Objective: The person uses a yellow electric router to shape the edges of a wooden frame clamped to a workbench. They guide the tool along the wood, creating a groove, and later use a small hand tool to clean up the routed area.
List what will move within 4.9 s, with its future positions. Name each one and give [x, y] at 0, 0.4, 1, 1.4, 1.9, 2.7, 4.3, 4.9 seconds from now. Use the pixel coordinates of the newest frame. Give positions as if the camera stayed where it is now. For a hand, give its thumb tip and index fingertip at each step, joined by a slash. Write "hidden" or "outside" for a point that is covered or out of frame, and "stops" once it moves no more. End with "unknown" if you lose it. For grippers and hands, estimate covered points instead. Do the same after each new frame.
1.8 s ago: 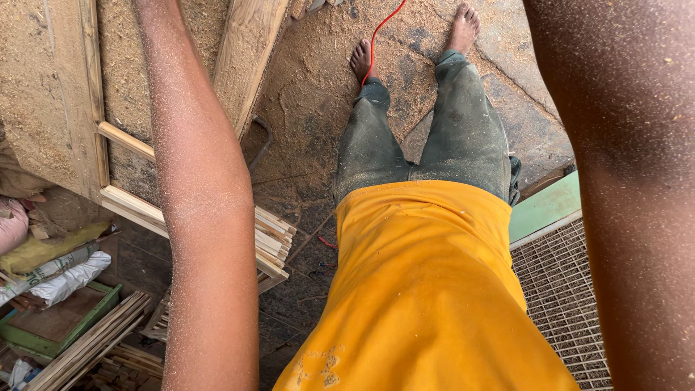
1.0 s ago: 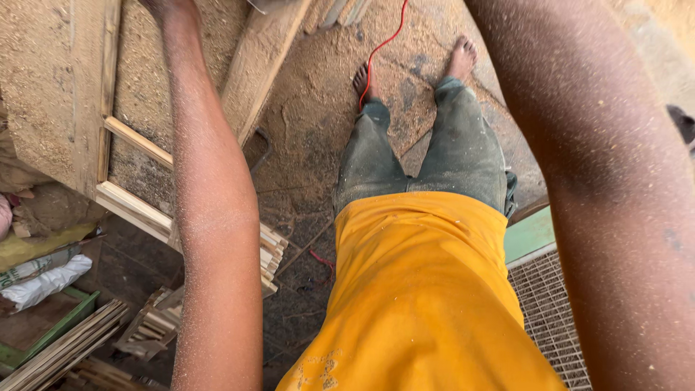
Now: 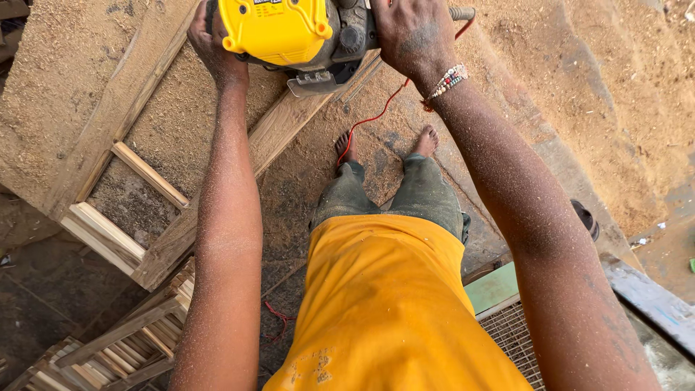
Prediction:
yellow electric router: [299, 35] [298, 34] [291, 7] outside outside outside [155, 185] [155, 185]

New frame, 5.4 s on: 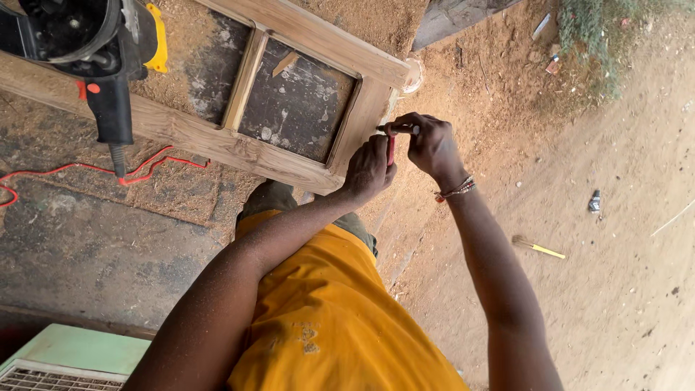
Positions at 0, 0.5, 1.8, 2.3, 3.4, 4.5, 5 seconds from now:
red C-clamp: [391, 139] [401, 134] [414, 141] [422, 116] stops
left hand: [391, 161]/[385, 139] [403, 162]/[394, 140] [418, 158]/[409, 143] [410, 152]/[407, 136] [422, 147]/[414, 130] [419, 145]/[411, 132] [419, 148]/[410, 134]
right hand: [414, 128]/[399, 123] [439, 130]/[433, 121] [442, 132]/[412, 136] [459, 102]/[430, 95] [418, 108]/[412, 111] [425, 120]/[417, 123] [418, 114]/[411, 117]

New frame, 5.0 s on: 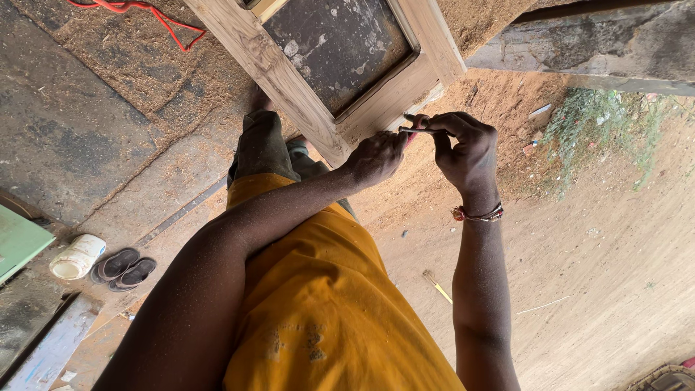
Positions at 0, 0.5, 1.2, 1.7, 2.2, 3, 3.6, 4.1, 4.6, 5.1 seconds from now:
red C-clamp: [416, 126] [417, 127] [418, 127] [416, 126] [408, 126] [413, 127] [403, 130] [388, 128] [418, 161] [418, 161]
left hand: [400, 152]/[401, 134] [399, 150]/[400, 137] [400, 149]/[400, 135] [399, 147]/[400, 138] [398, 151]/[401, 131] [395, 153]/[399, 134] [383, 162]/[391, 121] [381, 170]/[382, 131] unknown
right hand: [435, 125]/[429, 123] [432, 123]/[431, 123] [455, 119]/[468, 107] [433, 158]/[444, 156] [403, 142]/[418, 144] [479, 110]/[486, 115] [443, 155]/[472, 144] [424, 151]/[435, 189] [351, 121]/[391, 110] outside

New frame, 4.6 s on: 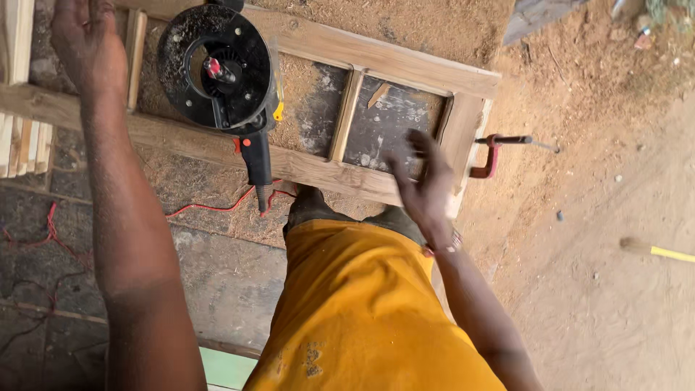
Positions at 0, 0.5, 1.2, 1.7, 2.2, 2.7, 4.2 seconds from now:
yellow electric router: [223, 76] [211, 74] [422, 43] [449, 53] [439, 72] [398, 134] [394, 100]
left hand: outside outside outside outside [405, 5]/[393, 21] [355, 88]/[348, 97] [351, 57]/[343, 55]
right hand: [383, 159]/[403, 133] [219, 154]/[228, 152] [442, 107]/[461, 81] [465, 110]/[482, 89] [461, 123]/[476, 102] [426, 163]/[438, 146] [437, 133]/[443, 129]

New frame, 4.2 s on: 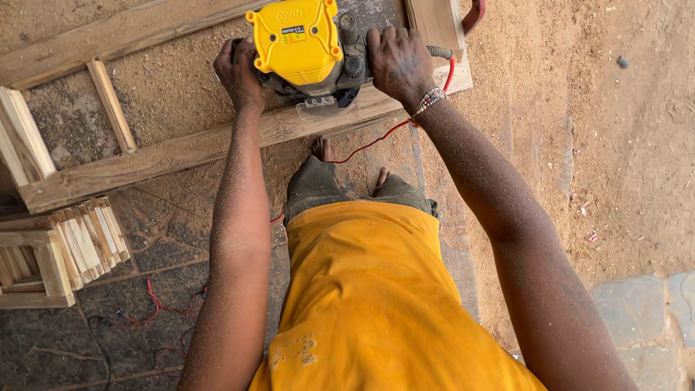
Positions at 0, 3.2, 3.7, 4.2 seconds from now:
yellow electric router: [309, 52] outside [403, 10] outside
right hand: [380, 54]/[383, 44] [447, 24]/[473, 2] [450, 36]/[473, 19] [437, 34]/[446, 30]

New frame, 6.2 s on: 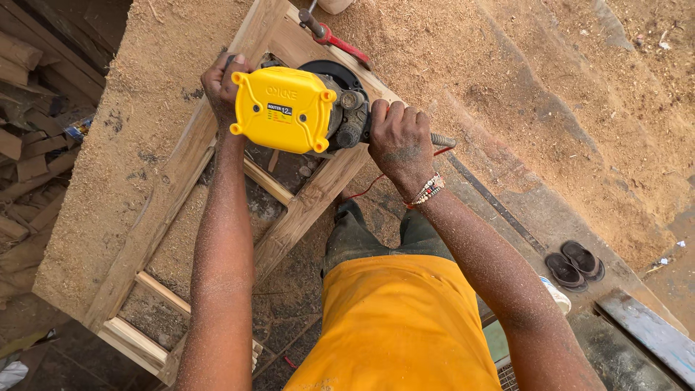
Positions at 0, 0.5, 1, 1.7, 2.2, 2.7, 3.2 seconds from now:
yellow electric router: [299, 109] [259, 63] [275, 55] [302, 70] [331, 72] [324, 81] [314, 112]
left hand: [236, 58]/[244, 74] [190, 16]/[205, 38] [204, 24]/[207, 26] [234, 52]/[242, 56] unknown
right hand: [386, 120]/[387, 116] [354, 73]/[358, 71] [354, 61]/[359, 60] [367, 71]/[371, 64] [393, 68]/[399, 62] [390, 70]/[393, 65] [383, 117]/[386, 106]

